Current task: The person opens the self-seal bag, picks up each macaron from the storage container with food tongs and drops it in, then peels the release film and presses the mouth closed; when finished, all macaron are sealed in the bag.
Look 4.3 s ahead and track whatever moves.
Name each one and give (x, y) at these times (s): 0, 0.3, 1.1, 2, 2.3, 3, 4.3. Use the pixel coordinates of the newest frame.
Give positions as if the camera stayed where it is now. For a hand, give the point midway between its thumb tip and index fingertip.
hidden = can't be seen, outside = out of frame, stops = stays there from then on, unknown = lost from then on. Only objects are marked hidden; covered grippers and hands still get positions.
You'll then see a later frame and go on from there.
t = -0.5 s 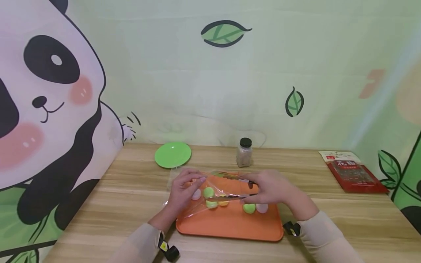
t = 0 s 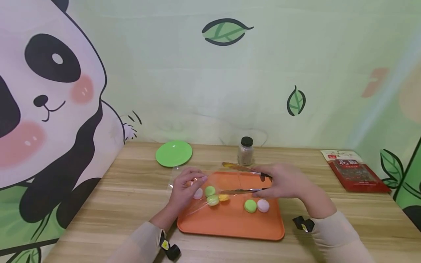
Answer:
metal tongs with black handles: (253, 182) (268, 176) (277, 206) (289, 192) (280, 197) (278, 191) (274, 195)
green macaron: (250, 206) (250, 206) (250, 206) (250, 206) (250, 206) (250, 189) (246, 194)
pale purple macaron: (263, 205) (263, 205) (263, 205) (269, 194) stops
right hand: (246, 180) (259, 178) (272, 205) (278, 192) (272, 196) (272, 190) (269, 194)

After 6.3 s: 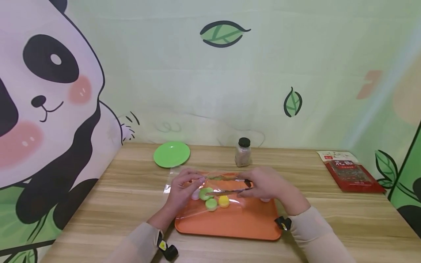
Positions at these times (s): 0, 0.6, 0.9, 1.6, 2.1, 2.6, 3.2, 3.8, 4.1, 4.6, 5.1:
metal tongs with black handles: (236, 185) (240, 184) (244, 183) (259, 171) (278, 181) (288, 192) (287, 193) (287, 193) (286, 191) (283, 190) (283, 196)
pale purple macaron: (265, 199) (265, 199) (265, 199) (265, 199) (265, 199) (265, 199) (265, 199) (264, 194) (261, 191) (258, 190) (256, 197)
right hand: (233, 183) (239, 185) (242, 183) (252, 175) (272, 184) (278, 189) (279, 189) (279, 192) (277, 189) (275, 188) (275, 193)

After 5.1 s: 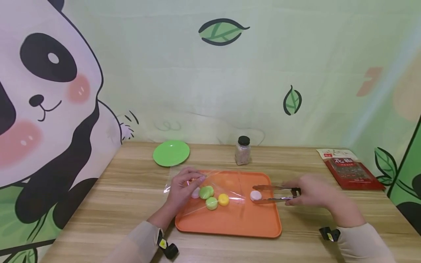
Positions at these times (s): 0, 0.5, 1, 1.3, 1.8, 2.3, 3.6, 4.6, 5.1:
metal tongs with black handles: (283, 194) (270, 190) (237, 182) (225, 185) (221, 191) (220, 193) (239, 182) (285, 174) (288, 176)
pale purple macaron: (256, 195) (243, 189) (210, 183) (199, 188) (197, 194) (194, 204) stops
right hand: (275, 191) (263, 188) (233, 181) (222, 182) (219, 187) (219, 188) (236, 179) (271, 164) (276, 164)

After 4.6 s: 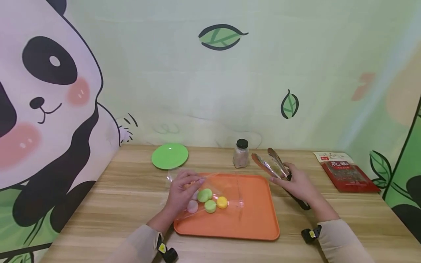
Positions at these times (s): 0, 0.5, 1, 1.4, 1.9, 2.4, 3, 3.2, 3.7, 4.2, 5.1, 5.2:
clear plastic self-seal bag: (205, 195) (205, 195) (205, 195) (205, 195) (205, 195) (205, 196) (210, 196) (212, 195) (204, 182) (206, 169) (206, 179) (207, 180)
metal tongs with black handles: (283, 177) (286, 179) (291, 179) (287, 186) (291, 189) stops
yellow macaron: (222, 202) (222, 202) (222, 202) (222, 202) (222, 202) (222, 202) (222, 202) (222, 202) (225, 191) (225, 165) (223, 184) (225, 187)
green macaron: (210, 206) (210, 206) (210, 206) (210, 206) (210, 206) (210, 206) (210, 206) (210, 206) (216, 197) (219, 174) (214, 190) (215, 195)
green macaron: hidden hidden hidden hidden hidden hidden hidden hidden (206, 192) (209, 187) (200, 199) (201, 203)
green macaron: (205, 195) (205, 195) (205, 195) (205, 195) (205, 195) (205, 195) (205, 195) (205, 195) (207, 186) (203, 181) (196, 191) (197, 195)
pale purple macaron: (192, 207) (192, 207) (192, 207) (192, 207) (192, 207) (192, 207) (192, 207) (195, 205) (201, 199) (196, 198) (184, 205) (184, 208)
pale purple macaron: (194, 196) (194, 196) (194, 196) (194, 196) (194, 196) (194, 196) (196, 192) (196, 191) (198, 188) (200, 188) (192, 198) (192, 202)
left hand: (201, 177) (202, 177) (202, 177) (202, 178) (202, 177) (202, 176) (222, 163) (229, 166) (220, 156) (213, 135) (213, 146) (214, 146)
right hand: (269, 167) (274, 167) (280, 168) (276, 173) (275, 170) (273, 169) (247, 180) (245, 183) (245, 172) (218, 140) (218, 144) (219, 145)

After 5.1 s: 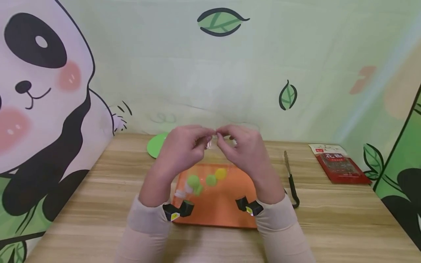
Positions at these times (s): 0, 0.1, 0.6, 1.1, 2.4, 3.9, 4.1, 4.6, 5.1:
clear plastic self-seal bag: (203, 169) (204, 170) (203, 170) (204, 171) (165, 158) (193, 160) (194, 161) (217, 153) (218, 162)
yellow macaron: (220, 174) (222, 177) (221, 173) (224, 176) (185, 157) (211, 164) (211, 165) (248, 141) (242, 161)
green macaron: (211, 180) (212, 185) (212, 182) (215, 184) (177, 166) (201, 173) (202, 173) (220, 174) (219, 182)
green macaron: (197, 188) (198, 193) (199, 193) (201, 194) (167, 177) (188, 183) (189, 184) (239, 166) (231, 182)
green macaron: (193, 181) (194, 185) (194, 186) (196, 186) (158, 170) (183, 175) (183, 175) (240, 160) (237, 176)
pale purple macaron: (188, 188) (188, 192) (190, 194) (192, 194) (156, 180) hidden hidden (231, 174) (226, 176)
left hand: (210, 136) (211, 137) (212, 137) (210, 136) (156, 117) (184, 120) (185, 121) (189, 125) (194, 136)
right hand: (215, 135) (216, 135) (219, 134) (220, 133) (247, 151) (210, 158) (211, 156) (242, 132) (244, 141)

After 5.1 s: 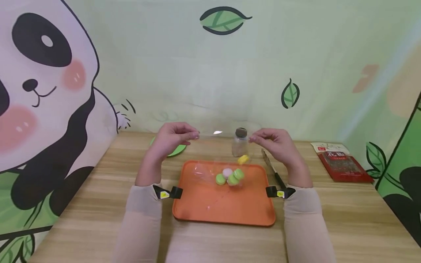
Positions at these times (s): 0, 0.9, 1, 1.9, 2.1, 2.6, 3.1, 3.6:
clear plastic self-seal bag: (220, 159) (222, 160) (221, 160) (221, 171) (221, 171) (221, 166) (222, 164) (221, 172)
yellow macaron: (243, 159) (216, 180) (216, 179) (216, 183) (216, 183) (216, 182) (214, 181) (211, 191)
green macaron: (220, 179) (223, 180) (223, 179) (223, 180) (223, 180) (222, 180) (222, 181) (223, 193)
green macaron: (233, 180) (235, 180) (235, 179) (233, 185) (233, 185) (232, 183) (231, 184) (234, 195)
green macaron: (239, 174) (240, 173) (240, 173) (237, 178) (236, 178) (236, 175) (235, 174) (239, 186)
pale purple macaron: (228, 173) (229, 172) (229, 173) (229, 174) (229, 174) (228, 173) (227, 173) (229, 185)
left hand: (196, 134) (196, 139) (197, 140) (220, 157) (219, 158) (199, 146) (196, 143) (195, 149)
right hand: (246, 139) (246, 139) (246, 139) (224, 156) (224, 157) (241, 150) (244, 146) (244, 149)

